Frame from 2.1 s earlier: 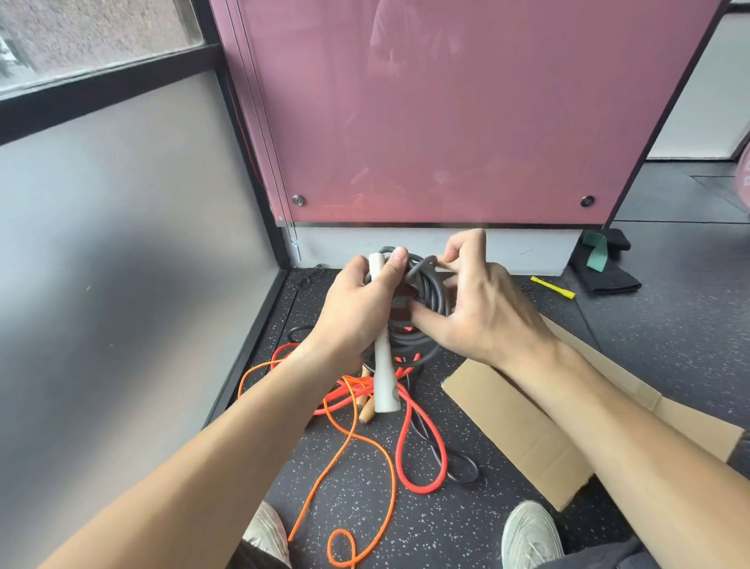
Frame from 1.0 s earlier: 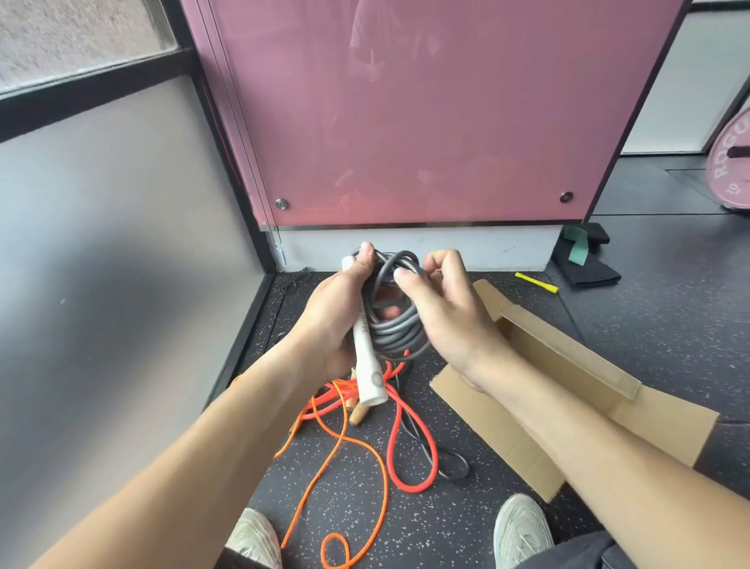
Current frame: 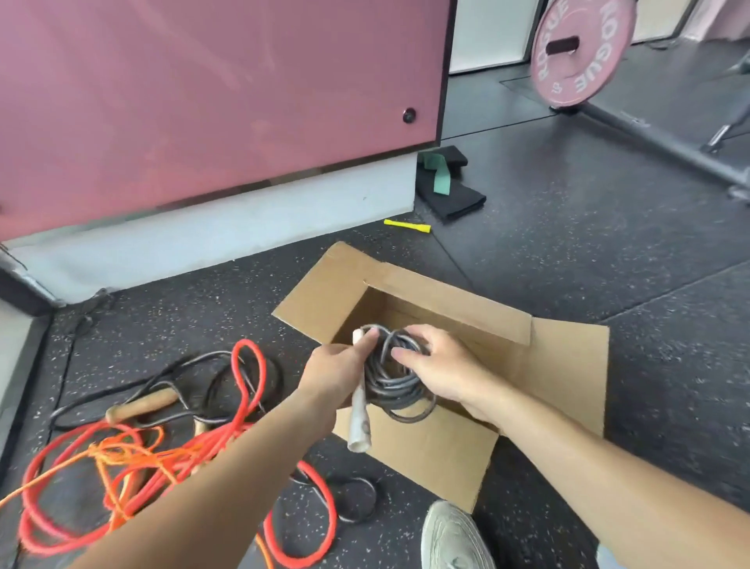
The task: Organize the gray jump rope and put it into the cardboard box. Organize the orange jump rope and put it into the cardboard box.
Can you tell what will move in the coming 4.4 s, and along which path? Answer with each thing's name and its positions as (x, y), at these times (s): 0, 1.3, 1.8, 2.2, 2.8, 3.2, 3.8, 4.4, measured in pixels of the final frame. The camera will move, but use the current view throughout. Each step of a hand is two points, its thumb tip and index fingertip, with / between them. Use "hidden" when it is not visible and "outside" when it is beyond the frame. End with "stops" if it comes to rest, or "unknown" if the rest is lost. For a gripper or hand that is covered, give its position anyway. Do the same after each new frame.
gray jump rope with white handle: (389, 378) (413, 336) (408, 328) (397, 336) stops
orange jump rope: (127, 460) (127, 460) (127, 460) (127, 460) (127, 460) (127, 460) (33, 551) outside
left hand: (379, 330)/(378, 366) (407, 313)/(398, 313) (397, 330)/(391, 322) (381, 292)/(392, 293) (156, 488)/(173, 479) outside (188, 561)/(183, 561) outside
right hand: (392, 354)/(398, 335) (422, 320)/(438, 323) (416, 322)/(412, 325) (393, 299)/(396, 314) (215, 458)/(213, 477) outside (170, 475)/(167, 500) unknown

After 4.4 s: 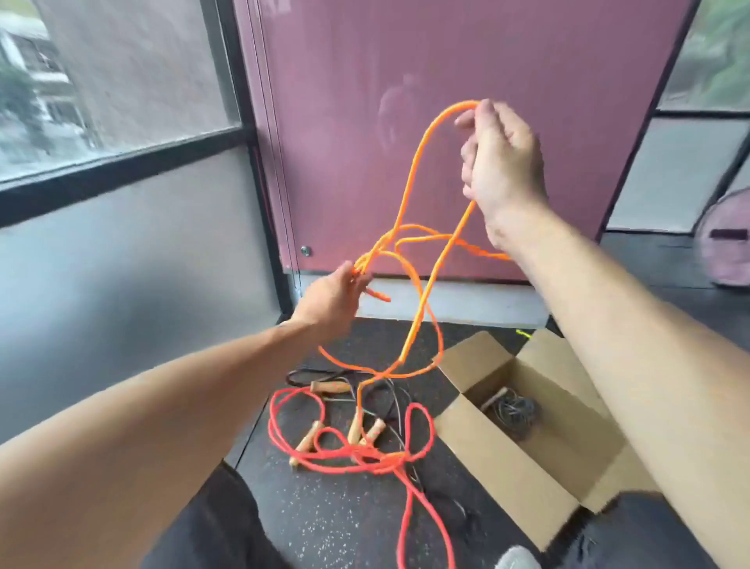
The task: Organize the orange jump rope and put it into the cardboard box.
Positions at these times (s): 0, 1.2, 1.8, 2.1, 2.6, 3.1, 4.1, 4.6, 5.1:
orange jump rope: (410, 258) (397, 362) (367, 385) (369, 395) (396, 374) (402, 418) (408, 400) (415, 369) (419, 385)
left hand: (366, 278)/(359, 286) (346, 283)/(348, 309) (304, 250)/(313, 270) (377, 271)/(375, 295) (347, 268)/(303, 282) (290, 245)/(254, 271) (358, 296)/(345, 298) (390, 302)/(366, 327) (394, 294)/(388, 316)
right hand: (480, 110)/(454, 136) (403, 316)/(432, 320) (518, 380)/(470, 382) (400, 319)/(399, 308) (469, 290)/(496, 309) (503, 291)/(521, 319) (497, 241)/(473, 256) (588, 248)/(565, 251) (409, 318)/(405, 327)

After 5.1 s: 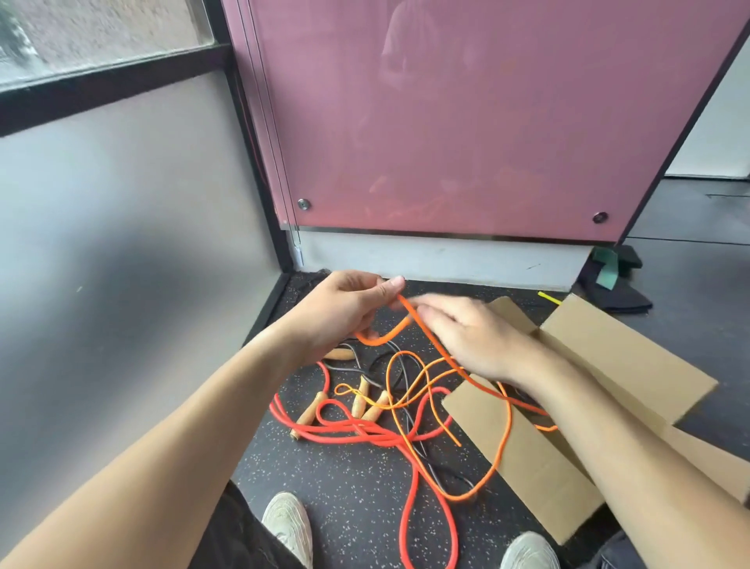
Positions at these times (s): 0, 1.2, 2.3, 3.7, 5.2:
orange jump rope: (428, 381) (394, 398) (414, 393) (423, 431) (328, 241)
left hand: (399, 277)/(390, 307) (313, 226)/(339, 234) (395, 307)/(377, 351) (416, 263)/(422, 283) (362, 256)/(359, 266)
right hand: (419, 307)/(413, 319) (374, 333)/(381, 342) (421, 272)/(460, 313) (437, 263)/(431, 304) (366, 350)/(387, 370)

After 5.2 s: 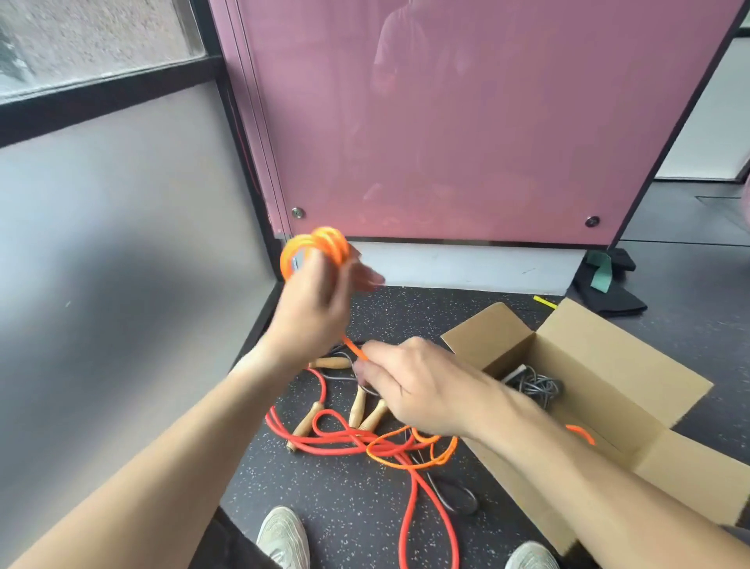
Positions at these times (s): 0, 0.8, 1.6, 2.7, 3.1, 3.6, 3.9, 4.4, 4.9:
orange jump rope: (319, 252) (411, 346) (352, 318) (295, 266) (313, 275) (391, 342) (366, 285) (355, 301) (388, 359)
left hand: (354, 267)/(351, 276) (412, 299)/(401, 347) (343, 273)/(344, 292) (264, 217)/(263, 236) (299, 236)/(302, 252) (401, 297)/(404, 319) (336, 242)/(352, 243) (387, 308)/(379, 341) (417, 321)/(394, 361)
right hand: (359, 363)/(381, 382) (454, 271)/(468, 294) (464, 296)/(438, 292) (513, 349)/(505, 365) (509, 336)/(502, 310) (410, 305)/(389, 294) (381, 333)/(365, 348) (377, 348)/(406, 346) (446, 289)/(464, 302)

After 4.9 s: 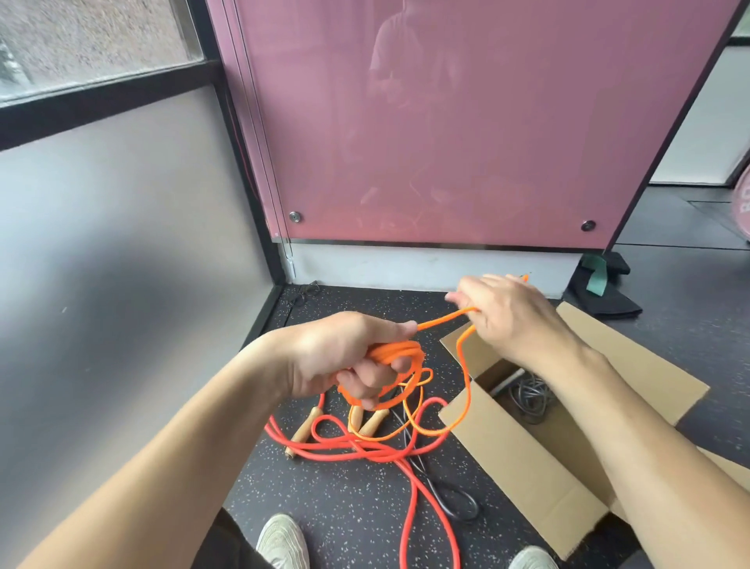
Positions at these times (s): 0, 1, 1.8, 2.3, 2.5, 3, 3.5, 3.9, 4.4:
orange jump rope: (393, 366) (352, 288) (369, 287) (402, 342) (422, 333) (329, 289) (375, 289) (346, 302) (378, 292)
left hand: (422, 328)/(400, 368) (331, 241)/(342, 268) (347, 232)/(371, 245) (419, 306)/(404, 359) (419, 281)/(427, 322) (363, 291)/(362, 314) (357, 236)/(389, 262) (396, 311)/(383, 342) (368, 244)/(398, 267)
right hand: (450, 295)/(466, 307) (434, 284)/(408, 313) (380, 333)/(377, 371) (419, 312)/(448, 336) (449, 280)/(460, 318) (387, 327)/(415, 363) (410, 299)/(429, 362) (394, 327)/(427, 361) (398, 317)/(412, 373)

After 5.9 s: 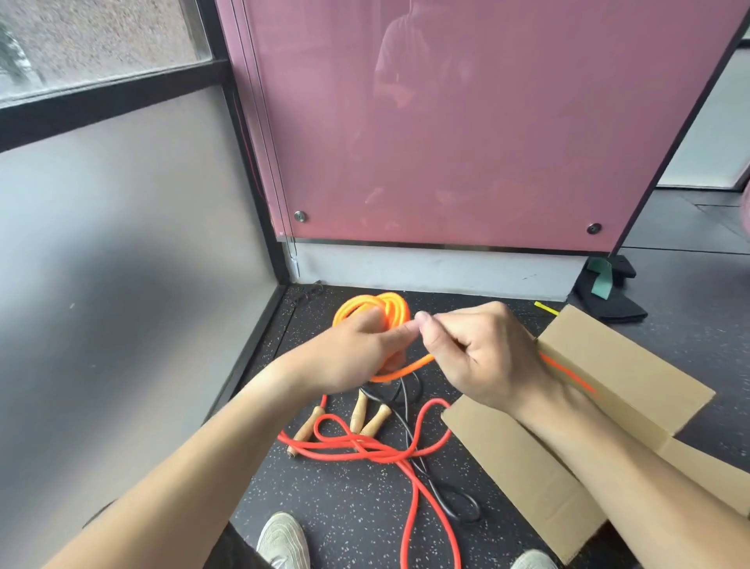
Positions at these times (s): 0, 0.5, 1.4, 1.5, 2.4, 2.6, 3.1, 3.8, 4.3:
orange jump rope: (381, 317) (438, 367) (408, 328) (406, 323) (423, 352) (405, 325) (360, 268) (414, 322) (441, 316)
left hand: (417, 331)/(393, 362) (457, 312)/(444, 371) (411, 267)/(408, 314) (400, 260)/(401, 306) (427, 286)/(417, 328) (396, 272)/(401, 307) (364, 266)/(361, 279) (408, 289)/(429, 314) (447, 308)/(447, 338)
right hand: (420, 311)/(459, 353) (448, 282)/(486, 334) (430, 289)/(414, 332) (447, 278)/(423, 322) (450, 292)/(441, 317) (436, 311)/(424, 329) (391, 365)/(395, 378) (417, 309)/(445, 305) (439, 322)/(431, 311)

